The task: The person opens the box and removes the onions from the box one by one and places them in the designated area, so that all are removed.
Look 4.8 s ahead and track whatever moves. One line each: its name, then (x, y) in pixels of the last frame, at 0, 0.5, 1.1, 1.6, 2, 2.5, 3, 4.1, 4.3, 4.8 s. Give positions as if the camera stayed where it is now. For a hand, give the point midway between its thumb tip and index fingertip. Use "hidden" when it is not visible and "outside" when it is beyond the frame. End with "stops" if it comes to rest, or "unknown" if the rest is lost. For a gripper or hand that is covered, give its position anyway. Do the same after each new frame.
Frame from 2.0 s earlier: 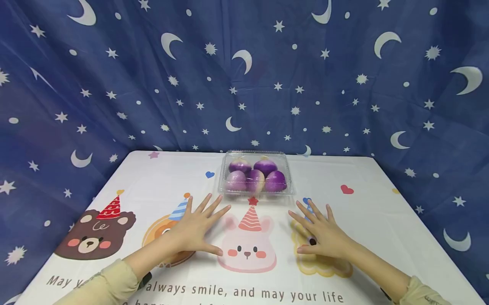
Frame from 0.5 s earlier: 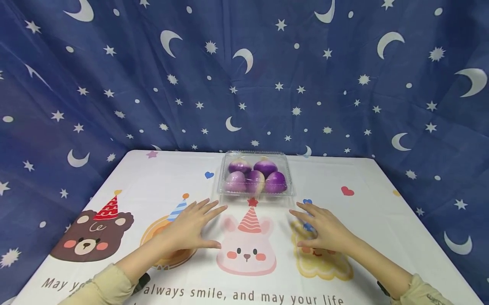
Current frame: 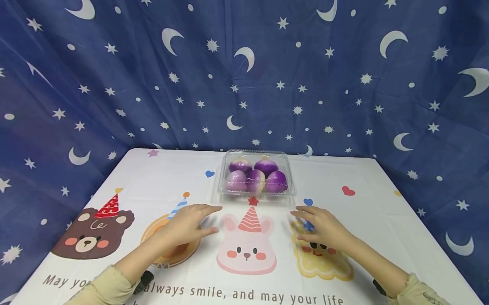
left hand: (219, 218) (218, 217) (212, 191) (213, 182) (214, 184) (219, 188) stops
right hand: (293, 225) (290, 218) (275, 205) (252, 201) (235, 192) (222, 187) (220, 190) (225, 186) (225, 186) (220, 189)

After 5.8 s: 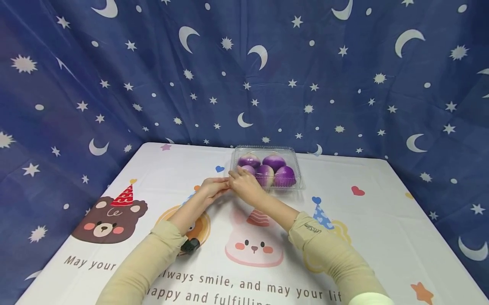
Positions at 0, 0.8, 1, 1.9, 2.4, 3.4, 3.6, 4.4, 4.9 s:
left hand: (231, 182) (231, 181) (233, 180) (231, 180) (231, 181) (236, 190) (241, 190) (266, 190) (277, 187)
right hand: (229, 183) (229, 183) (231, 182) (237, 179) (255, 175) (301, 183) stops

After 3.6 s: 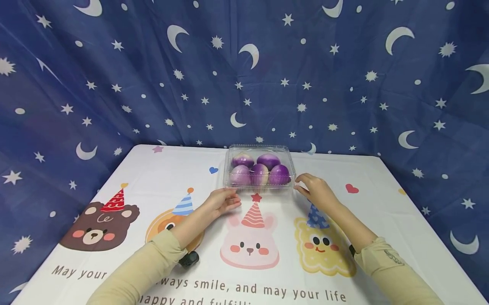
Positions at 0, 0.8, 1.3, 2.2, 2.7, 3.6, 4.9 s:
left hand: (235, 191) (260, 190) (271, 187) (279, 187) (281, 187) (277, 191) (246, 172)
right hand: (294, 185) (295, 187) (296, 186) (291, 186) (294, 168) (295, 156) (296, 148)

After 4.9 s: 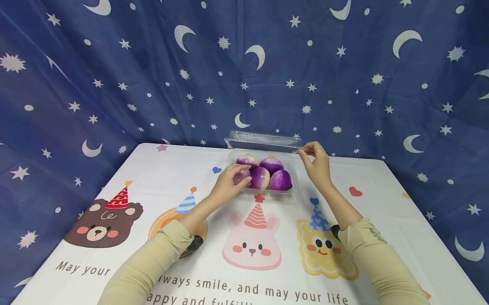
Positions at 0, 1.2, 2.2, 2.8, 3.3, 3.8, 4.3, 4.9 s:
clear plastic clamshell box: (261, 169) (261, 167) (263, 171) (267, 179) (266, 184) (265, 188) stops
left hand: (250, 173) (238, 172) unknown
right hand: (300, 150) (296, 148) (297, 148) (300, 153) (297, 158) (296, 161) stops

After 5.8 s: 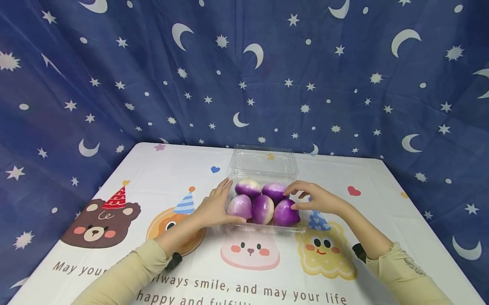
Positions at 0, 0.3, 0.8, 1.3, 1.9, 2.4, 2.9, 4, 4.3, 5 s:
deep purple onion: (287, 213) (286, 213) (286, 213) (286, 210) (287, 207) (287, 204) (288, 199) (303, 178) (307, 176) (311, 171)
right hand: (286, 201) (286, 209) (284, 212) (288, 206) (287, 204) (288, 200) (290, 196) (307, 175) (311, 174) (315, 167)

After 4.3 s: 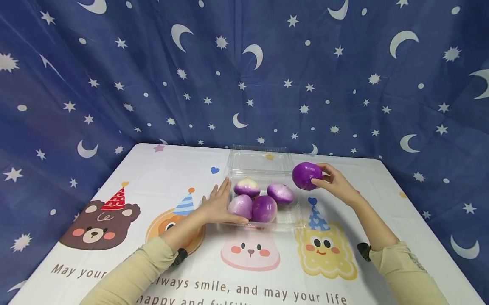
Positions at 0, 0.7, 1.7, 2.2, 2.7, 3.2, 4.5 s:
right hand: (311, 174) (314, 167) (313, 171) (315, 173) (317, 174) (318, 172) (283, 186)

